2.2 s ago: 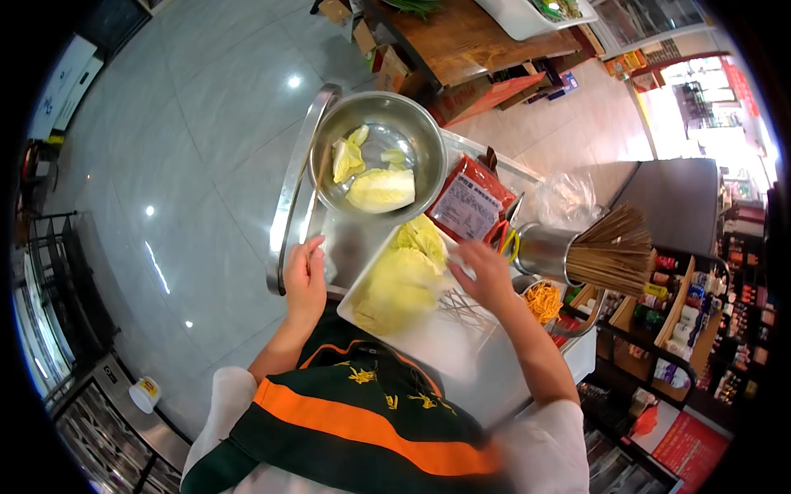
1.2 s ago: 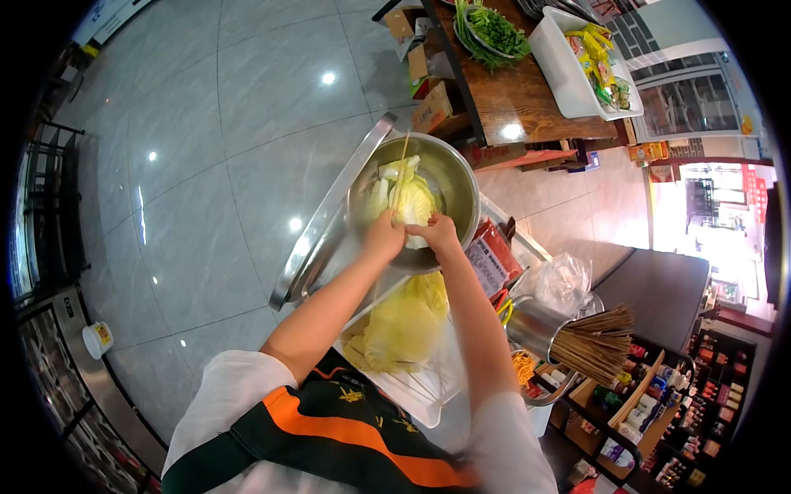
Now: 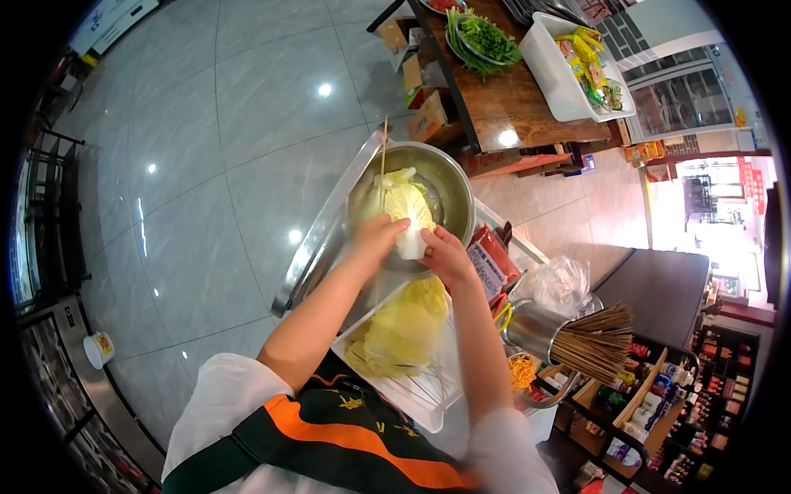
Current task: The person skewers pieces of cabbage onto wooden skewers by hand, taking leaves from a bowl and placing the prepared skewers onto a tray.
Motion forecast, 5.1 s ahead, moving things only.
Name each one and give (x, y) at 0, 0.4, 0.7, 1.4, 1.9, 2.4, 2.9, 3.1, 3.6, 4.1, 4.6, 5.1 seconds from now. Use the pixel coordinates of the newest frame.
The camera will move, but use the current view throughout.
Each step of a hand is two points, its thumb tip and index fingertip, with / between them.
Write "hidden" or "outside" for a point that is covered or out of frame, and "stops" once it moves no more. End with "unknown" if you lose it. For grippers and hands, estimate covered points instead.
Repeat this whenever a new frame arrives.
broad cabbage leaf: (409, 217) (382, 218) (381, 218) (394, 224) (405, 226) (451, 218) (473, 215) (473, 222) (460, 223) (455, 225) (459, 222) (460, 229)
wooden skewer: (382, 173) (387, 165) (384, 170) (389, 174) (391, 172) (415, 245) (411, 256) (408, 270) stops
left hand: (407, 222)/(402, 227) (384, 226)/(376, 222) (389, 226)/(376, 231) (394, 226)/(390, 220) (404, 227)/(402, 221) (367, 274)/(375, 254) (360, 300)/(360, 291) (370, 305)/(376, 300) (381, 304)/(384, 301) (382, 310)/(384, 300) (379, 305)/(382, 294) (380, 302)/(383, 291)
right hand: (422, 232)/(418, 227) (430, 218)/(430, 214) (433, 215)/(436, 217) (454, 224)/(455, 226) (429, 245)/(442, 230) (444, 233)/(445, 218) (450, 235)/(468, 217) (449, 241)/(471, 222) (448, 238)/(466, 224) (458, 224)/(458, 217) (466, 223)/(462, 213) (468, 229)/(462, 218)

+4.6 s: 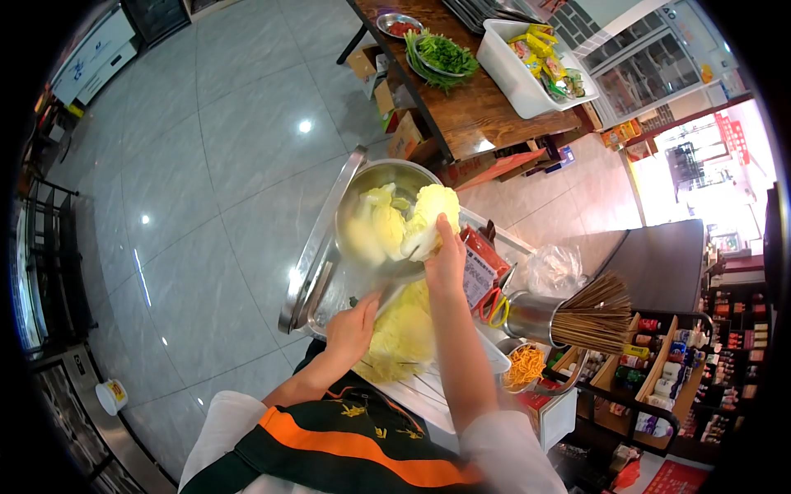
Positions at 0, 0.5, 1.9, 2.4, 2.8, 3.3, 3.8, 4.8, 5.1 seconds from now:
broad cabbage leaf: (433, 217) (434, 223) (430, 317) hidden hidden hidden hidden hidden hidden
narrow cabbage leaf: hidden hidden (366, 241) (366, 241) (366, 241) (366, 241) (366, 228) (429, 199) (430, 205)
wooden skewer: (398, 272) (399, 271) (457, 337) hidden hidden hidden hidden hidden hidden
wooden skewer: hidden hidden hidden hidden (578, 301) (517, 307) (464, 284) (390, 252) (391, 258)
left hand: (374, 304)/(376, 296) (375, 302)/(377, 292) (432, 324)/(442, 312) (440, 327)/(437, 320) (450, 330)/(450, 319) (498, 332)/(506, 305) (353, 277)/(345, 258) (367, 285)/(371, 269) (368, 290)/(371, 278)
right hand: (441, 220)/(437, 212) (443, 224)/(438, 216) (430, 308)/(435, 296) (565, 319)/(568, 313) (589, 294)/(591, 292) (550, 291)/(537, 283) (366, 239)/(368, 217) (427, 212)/(425, 206) (426, 220)/(424, 213)

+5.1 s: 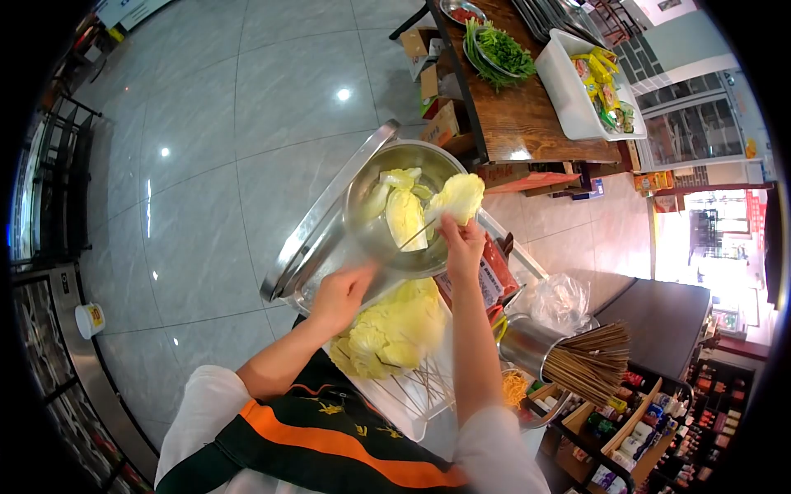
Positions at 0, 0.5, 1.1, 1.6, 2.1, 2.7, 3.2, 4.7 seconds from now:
narrow cabbage leaf: (455, 201) (443, 203) (431, 217) (440, 228) (396, 333) hidden hidden hidden
pale yellow cabbage leaf: (405, 219) (405, 219) (405, 219) (405, 219) (405, 219) (405, 219) (405, 219) (444, 203)
wooden skewer: (399, 248) (402, 253) (403, 260) (407, 281) (436, 365) hidden hidden hidden
wooden skewer: hidden hidden hidden hidden hidden (586, 338) hidden (386, 230)
left hand: (365, 278)/(372, 265) (380, 282)/(385, 272) (378, 288)/(384, 274) (381, 294)/(384, 279) (359, 316)/(363, 300) (414, 346)/(428, 334) (434, 345)/(450, 326) (356, 274)/(362, 263)
right hand: (447, 217)/(447, 209) (446, 217)/(443, 210) (448, 220)/(443, 213) (459, 242)/(449, 236) (424, 349)/(424, 345) (588, 330)/(593, 332) (650, 383)/(653, 369) (452, 201)/(448, 200)

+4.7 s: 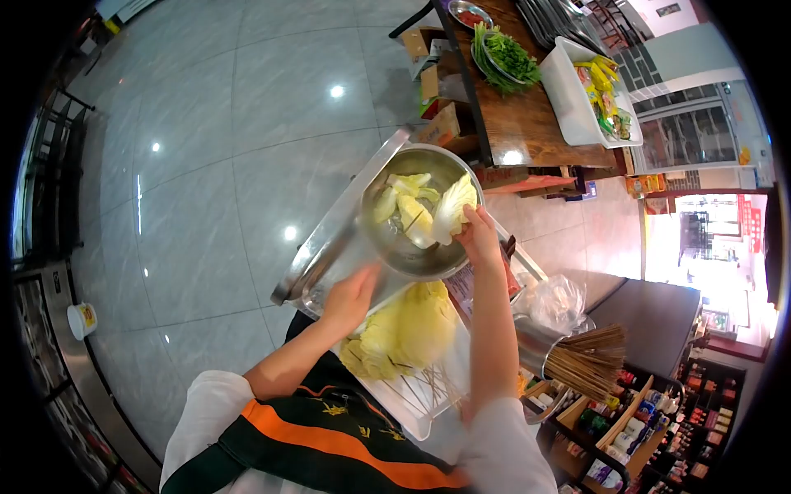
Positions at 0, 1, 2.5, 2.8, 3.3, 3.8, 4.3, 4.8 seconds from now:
pale yellow cabbage leaf: (454, 207) (462, 211) (452, 227) (446, 228) (451, 236) (422, 336) hidden hidden
wooden skewer: (402, 235) (414, 258) (430, 264) (427, 263) (442, 259) (463, 370) hidden hidden
left hand: (372, 278)/(377, 267) (390, 287)/(395, 274) (405, 296)/(410, 285) (402, 291)/(406, 276) (417, 290)/(419, 274) (394, 328)/(401, 313) (426, 365)/(439, 357) (437, 369)/(452, 356)
right hand: (465, 207)/(460, 205) (457, 224)/(458, 211) (476, 226)/(467, 218) (473, 226)/(462, 219) (469, 240)/(465, 229) (440, 367)/(441, 357) (508, 348)/(517, 336) (592, 334)/(593, 335)

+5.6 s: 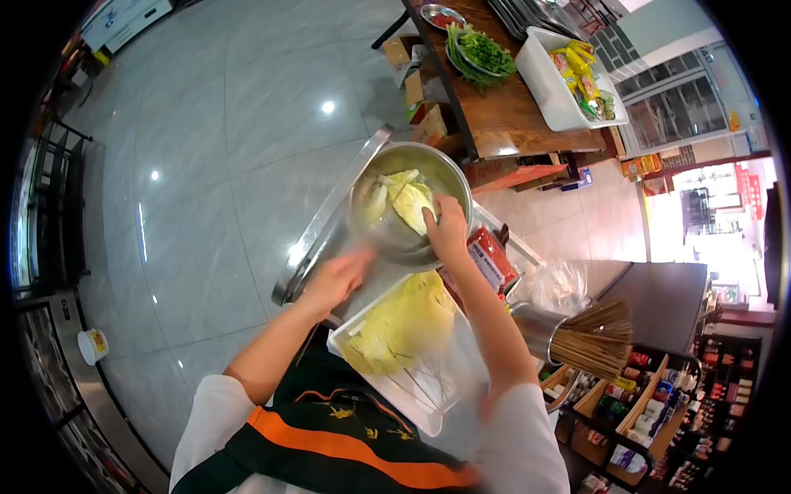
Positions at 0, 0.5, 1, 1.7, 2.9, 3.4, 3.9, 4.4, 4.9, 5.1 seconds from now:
large cabbage leaf: (414, 207) (411, 211) (407, 216) (417, 199) (413, 214) (411, 215) (412, 214) (412, 212) (403, 218) (411, 226)
wooden skewer: (382, 231) (375, 219) (384, 234) (386, 251) (393, 261) (396, 267) (396, 266) (398, 266) (395, 294) (422, 295)
left hand: (361, 265)/(373, 258) (357, 256)/(368, 257) (362, 264)/(366, 270) (361, 282)/(367, 281) (380, 283)/(384, 288) (383, 290)/(386, 292) (384, 296)/(387, 298) (384, 290)/(386, 293) (392, 268)/(393, 270) (378, 227)/(375, 215)
right hand: (424, 212)/(434, 201) (412, 217)/(427, 201) (410, 211)/(411, 210) (421, 215)/(426, 202) (427, 215)/(425, 214) (431, 217)/(426, 215) (431, 211)/(429, 210) (436, 216)/(431, 214) (418, 224)/(418, 212) (428, 231)/(422, 215)

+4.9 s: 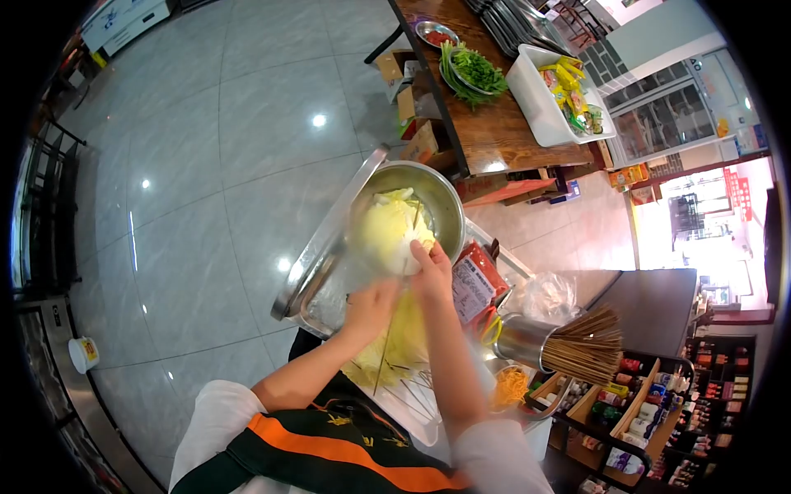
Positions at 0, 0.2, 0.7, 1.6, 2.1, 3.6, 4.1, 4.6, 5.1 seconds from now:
large cabbage leaf: (399, 235) (408, 243) (463, 277) (407, 350) (407, 350) hidden hidden hidden hidden
small cabbage leaf: hidden hidden (397, 231) (385, 250) (381, 246) (381, 230) (381, 223) (388, 232) (387, 220)
yellow inner cabbage leaf: hidden hidden hidden (401, 225) (401, 225) (401, 225) (405, 226) (430, 220) (417, 222)
wooden skewer: (393, 309) (420, 309) (481, 359) (441, 385) hidden hidden hidden hidden hidden
left hand: (390, 283)/(391, 285) (377, 244)/(374, 233) (390, 233)/(388, 218) (385, 252)/(380, 244) (379, 246)/(375, 238) (391, 223)/(386, 220) (385, 232)/(381, 225) (388, 230)/(380, 216) (419, 223)/(415, 216)
right hand: (415, 242)/(415, 229) (426, 248)/(420, 233) (474, 281)/(470, 266) (420, 393)/(429, 377) (444, 379)/(445, 372) (410, 226)/(423, 221) (403, 235)/(419, 228) (437, 231)/(435, 221) (429, 244)/(444, 225)

